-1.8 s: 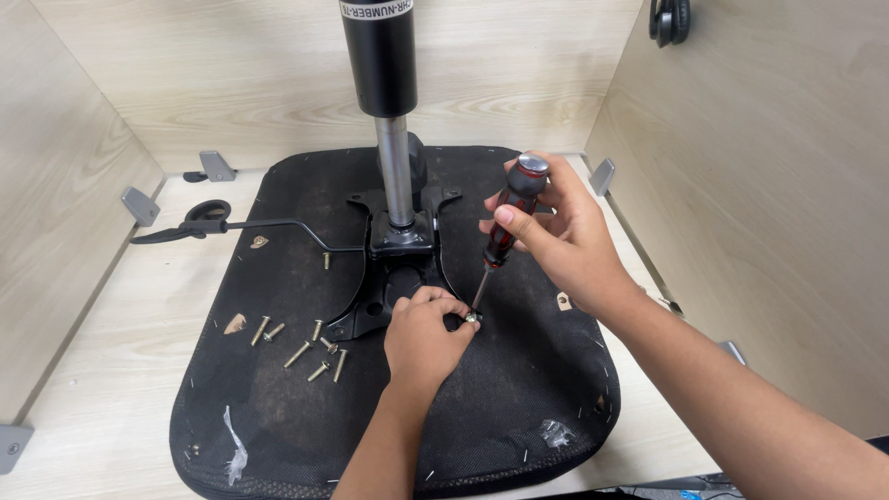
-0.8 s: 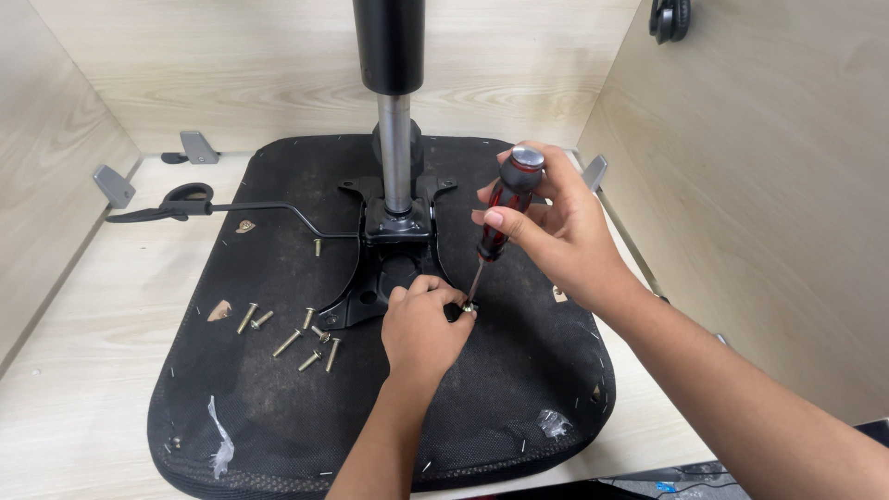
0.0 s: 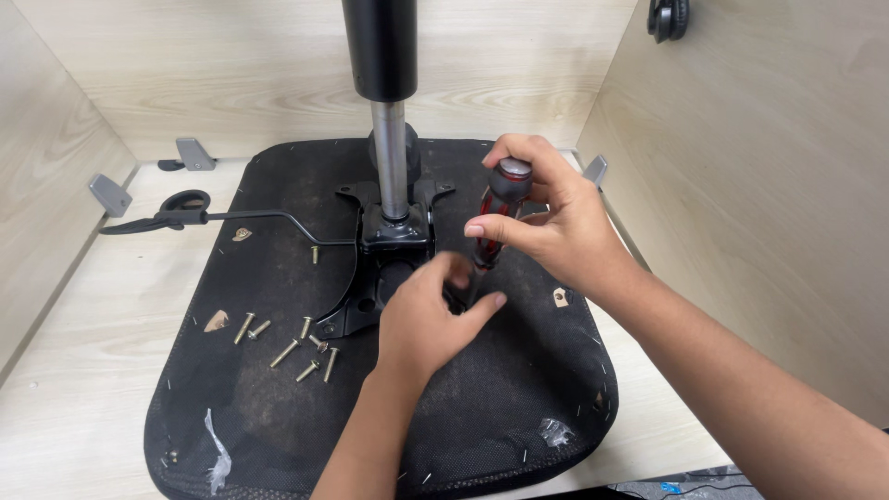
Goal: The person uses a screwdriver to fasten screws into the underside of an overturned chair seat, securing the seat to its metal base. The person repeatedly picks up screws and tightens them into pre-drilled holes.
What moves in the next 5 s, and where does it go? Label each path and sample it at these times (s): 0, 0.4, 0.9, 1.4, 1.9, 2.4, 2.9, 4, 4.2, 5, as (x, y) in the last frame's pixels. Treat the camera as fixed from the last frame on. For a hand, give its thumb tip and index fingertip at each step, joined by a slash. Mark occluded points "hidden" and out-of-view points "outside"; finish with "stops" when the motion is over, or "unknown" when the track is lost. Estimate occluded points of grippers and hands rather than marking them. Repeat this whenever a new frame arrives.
left hand: (500, 303)/(466, 279) (497, 260)/(472, 236) (516, 245)/(489, 222) (508, 255)/(498, 217) (506, 237)/(509, 211) (511, 246)/(511, 225) (525, 252)/(509, 224) (497, 232)/(489, 216) (515, 258)/(499, 231) (500, 246)/(494, 221)
right hand: (467, 229)/(484, 164) (505, 195)/(475, 164) (478, 220)/(496, 177) (489, 226)/(482, 180) (507, 220)/(485, 174) (499, 232)/(491, 161) (476, 230)/(504, 182) (489, 214)/(475, 172) (479, 224)/(503, 178) (484, 243)/(473, 174)

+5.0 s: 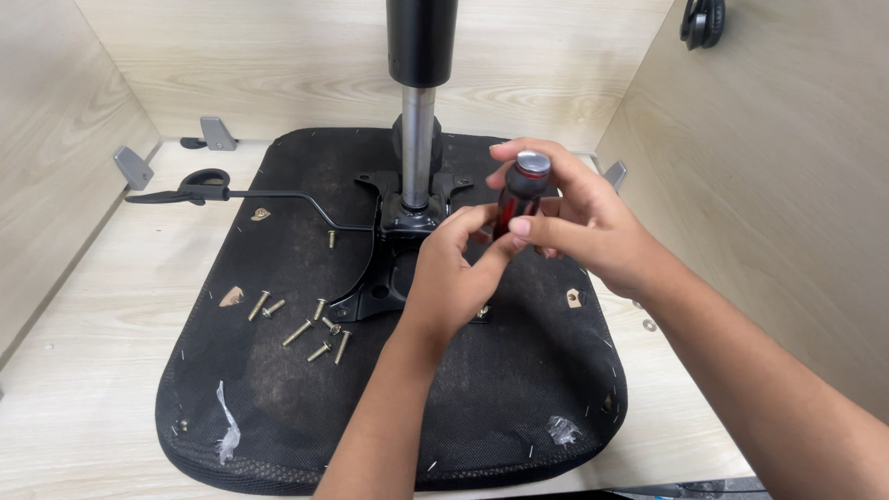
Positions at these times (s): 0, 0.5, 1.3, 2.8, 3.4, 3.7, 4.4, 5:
left hand: (524, 235)/(518, 210) (519, 237)/(510, 213) (523, 234)/(511, 213) (520, 235)/(507, 194) (533, 244)/(520, 210) (526, 234)/(515, 209) (520, 236)/(519, 219) (510, 239)/(501, 216)
right hand: (511, 228)/(504, 160) (507, 225)/(517, 154) (514, 222)/(493, 161) (517, 204)/(493, 166) (509, 215)/(504, 164) (508, 218)/(502, 176) (507, 211)/(487, 179) (479, 224)/(485, 176)

